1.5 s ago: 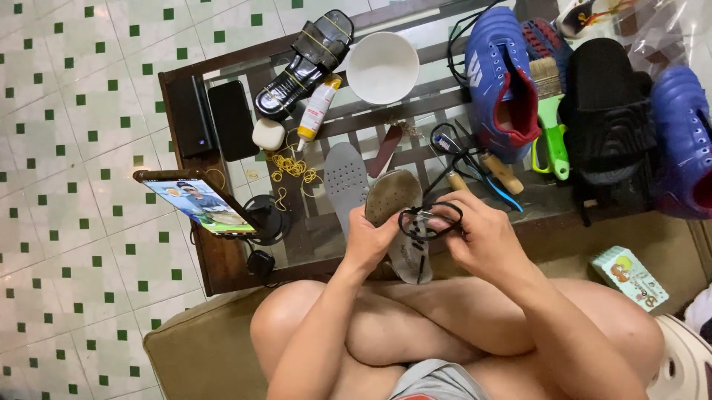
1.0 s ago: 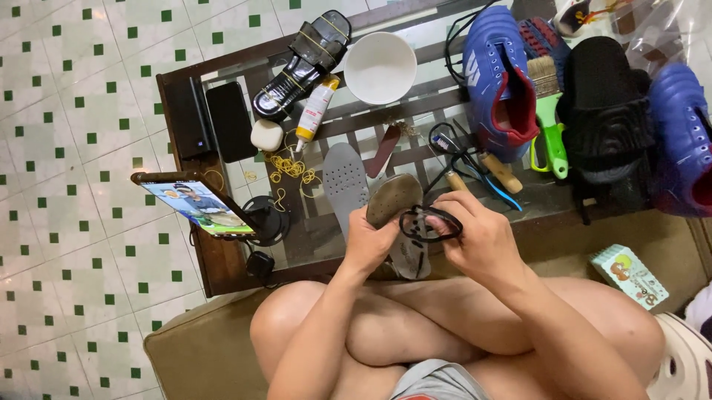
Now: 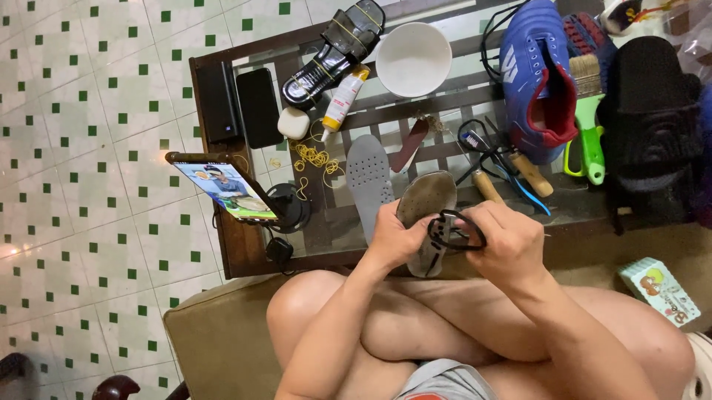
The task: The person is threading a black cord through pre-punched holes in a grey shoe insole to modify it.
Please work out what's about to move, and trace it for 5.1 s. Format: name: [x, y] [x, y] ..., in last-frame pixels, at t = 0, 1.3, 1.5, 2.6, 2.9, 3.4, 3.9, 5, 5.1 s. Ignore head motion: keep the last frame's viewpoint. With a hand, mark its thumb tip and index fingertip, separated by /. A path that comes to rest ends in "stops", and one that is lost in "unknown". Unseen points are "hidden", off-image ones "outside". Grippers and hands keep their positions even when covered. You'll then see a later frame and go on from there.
worn grey-brown insole: [428, 220] [426, 213] [422, 205] [426, 218] [430, 215] [432, 216] [436, 214] [425, 218] [426, 217]
black cord: [453, 231] [459, 228] [454, 228] [447, 241] [448, 243] [452, 244] [450, 245] [452, 251] [452, 251]
metal tweezers: hidden hidden hidden [459, 221] [460, 223] [462, 226] [466, 236] [464, 225] [464, 225]
left hand: [431, 217]/[436, 204] [429, 209]/[432, 202] [422, 208]/[423, 194] [432, 217]/[435, 209] [437, 217]/[442, 212] [442, 217]/[445, 216] [442, 214]/[447, 214] [436, 219]/[437, 209] [437, 220]/[437, 209]
right hand: [462, 214]/[463, 218] [481, 213]/[473, 220] [486, 221]/[488, 218] [469, 219]/[464, 215] [479, 225]/[467, 218] [484, 225]/[467, 220] [485, 232]/[475, 230] [478, 218]/[475, 222] [482, 220]/[474, 221]

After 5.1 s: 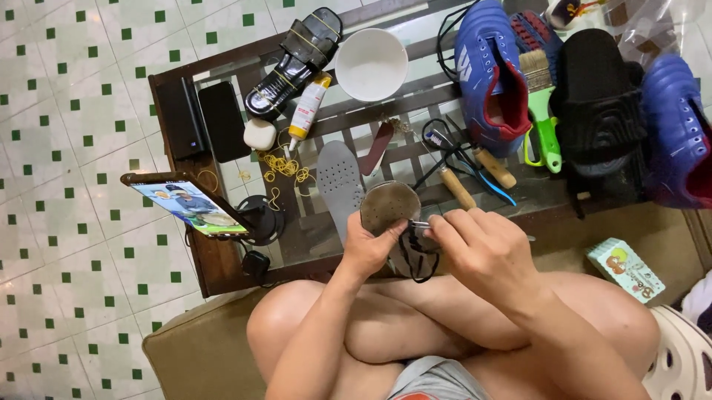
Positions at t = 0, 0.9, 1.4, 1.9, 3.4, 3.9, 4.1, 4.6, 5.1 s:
metal tweezers: [423, 224] [425, 231] [427, 256] [437, 249] [434, 264] [431, 228] [430, 227] [425, 223] [426, 238]
left hand: [404, 220]/[404, 209] [410, 224]/[414, 221] [409, 232]/[415, 218] [397, 222]/[397, 210] [406, 229]/[409, 212] [408, 222]/[410, 218] [409, 221]/[413, 223] [407, 224]/[410, 215] [413, 223]/[416, 214]
right hand: [439, 217]/[433, 219] [448, 233]/[433, 221] [439, 251]/[438, 246] [450, 247]/[447, 237] [451, 278]/[447, 264] [446, 232]/[442, 235] [440, 232]/[442, 239] [436, 226]/[436, 233] [436, 241]/[437, 249]

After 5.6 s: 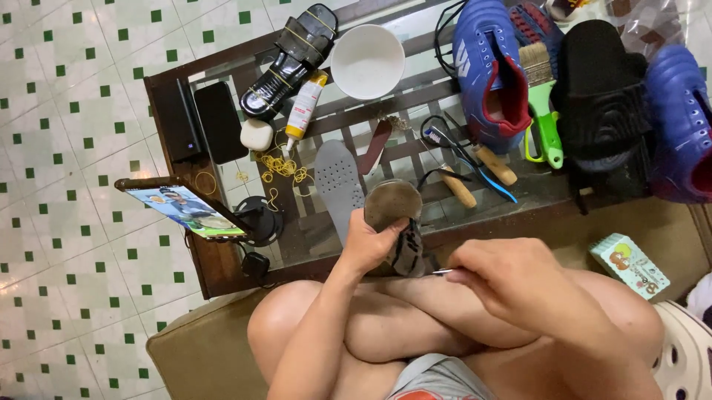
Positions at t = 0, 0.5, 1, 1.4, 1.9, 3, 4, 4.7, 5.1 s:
black cord: [409, 242] [414, 245] [417, 249] [419, 248] [418, 249] [411, 238] [420, 245] [419, 266] [404, 234]
metal tweezers: [444, 272] [481, 241] [435, 232] [429, 231] [432, 254] [428, 232] [426, 234] [430, 294] [456, 263]
left hand: [402, 223]/[403, 211] [405, 229]/[407, 209] [411, 232]/[416, 220] [409, 228]/[416, 218] [417, 231]/[420, 227] [398, 217]/[400, 214] [415, 223]/[418, 230] [410, 235]/[410, 232] [392, 214]/[390, 200]
right hand: [460, 280]/[460, 272] [494, 253]/[492, 241] [447, 236]/[448, 237] [437, 233]/[445, 235] [438, 255]/[443, 262] [439, 236]/[444, 232] [435, 232]/[447, 243] [446, 295]/[451, 299] [470, 265]/[483, 265]

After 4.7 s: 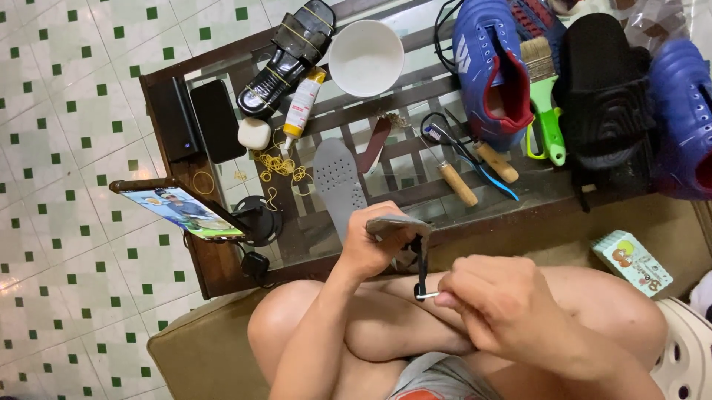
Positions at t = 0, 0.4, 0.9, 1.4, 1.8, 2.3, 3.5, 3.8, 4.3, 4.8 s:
worn grey-brown insole: [400, 231] [389, 214] [400, 219] [402, 222] [403, 227] [403, 227] [403, 219] [407, 221] [405, 224] [406, 227]
black cord: [419, 267] [405, 233] [415, 246] [415, 246] [413, 250] [419, 261] [417, 246] [418, 249] [413, 253] [415, 258]
metal tweezers: [431, 296] [457, 264] [433, 224] [424, 224] [425, 242] [428, 288] [433, 221] [431, 221] [425, 233] [431, 267]
left hand: [411, 234]/[411, 232] [393, 213]/[391, 200] [405, 219]/[406, 205] [408, 222]/[409, 211] [421, 226]/[421, 219] [411, 230]/[422, 220] [410, 221]/[407, 209] [416, 223]/[412, 213] [410, 224]/[410, 211] [413, 229]/[416, 218]
right hand: [448, 296]/[452, 301] [471, 266]/[484, 266] [445, 229]/[451, 236] [431, 224]/[439, 231] [435, 240]/[441, 253] [439, 289]/[438, 287] [446, 228]/[448, 228] [443, 226]/[443, 230] [436, 235]/[440, 243] [449, 273]/[444, 275]

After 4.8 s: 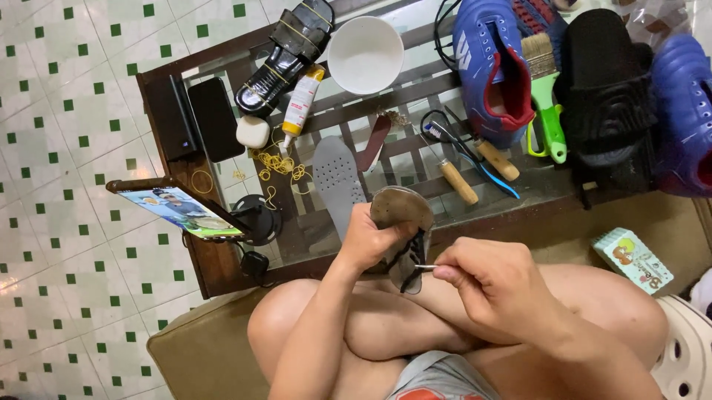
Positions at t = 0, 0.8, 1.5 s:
worn grey-brown insole: [404, 227] [400, 216] [379, 204]
black cord: [413, 258] [412, 295] [482, 285]
metal tweezers: [428, 267] [437, 347] [536, 262]
left hand: [411, 229]/[414, 218] [403, 214]/[401, 207] [377, 199]/[377, 195]
right hand: [446, 273]/[442, 275] [448, 350]/[453, 351] [562, 264]/[543, 228]

